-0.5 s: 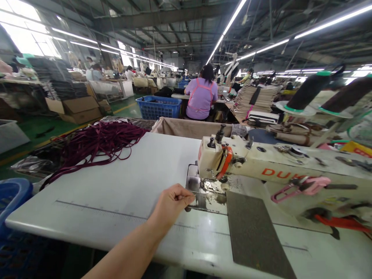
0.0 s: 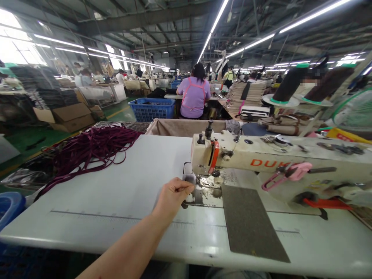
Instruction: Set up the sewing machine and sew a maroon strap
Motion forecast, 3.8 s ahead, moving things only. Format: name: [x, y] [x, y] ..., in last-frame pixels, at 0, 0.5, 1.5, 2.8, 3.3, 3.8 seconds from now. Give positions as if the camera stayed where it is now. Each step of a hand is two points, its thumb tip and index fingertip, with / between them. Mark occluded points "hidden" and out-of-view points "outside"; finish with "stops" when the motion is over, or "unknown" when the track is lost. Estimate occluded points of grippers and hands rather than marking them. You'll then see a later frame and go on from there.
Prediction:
left hand: [194, 186]/[194, 186] [203, 199]/[205, 199] [196, 182]/[197, 182] [197, 180]/[197, 181] [195, 177]/[196, 180] [196, 176]/[197, 179]

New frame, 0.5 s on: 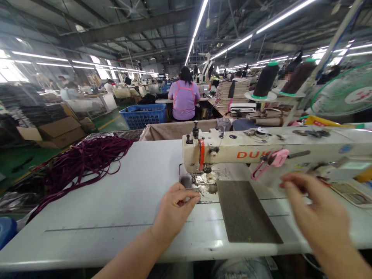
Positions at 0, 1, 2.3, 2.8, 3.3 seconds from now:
left hand: [198, 196]/[200, 196] [191, 181]/[192, 181] [191, 179]/[192, 180] [190, 177]/[191, 179] [190, 176]/[192, 178]
right hand: [288, 180]/[282, 176] [194, 207]/[190, 194] [194, 207]/[190, 196] [200, 199]/[194, 192] [199, 178]/[201, 180]

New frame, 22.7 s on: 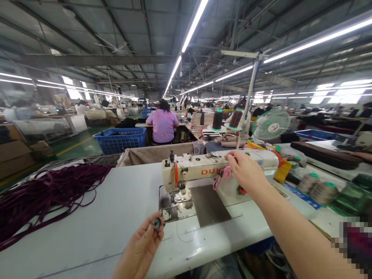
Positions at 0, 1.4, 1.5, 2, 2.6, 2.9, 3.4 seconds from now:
metal bobbin case: [157, 223] [159, 226] [160, 227] [175, 232] hidden hidden hidden
silver bobbin with dark thread: hidden [205, 146] [196, 179] [175, 243] [169, 231] [179, 257] [167, 259]
right hand: [228, 157]/[225, 158] [206, 144]/[205, 152] [198, 176]/[195, 179] [182, 234]/[181, 247] [185, 224]/[192, 243] [180, 226]/[185, 241] [191, 226]/[187, 224]

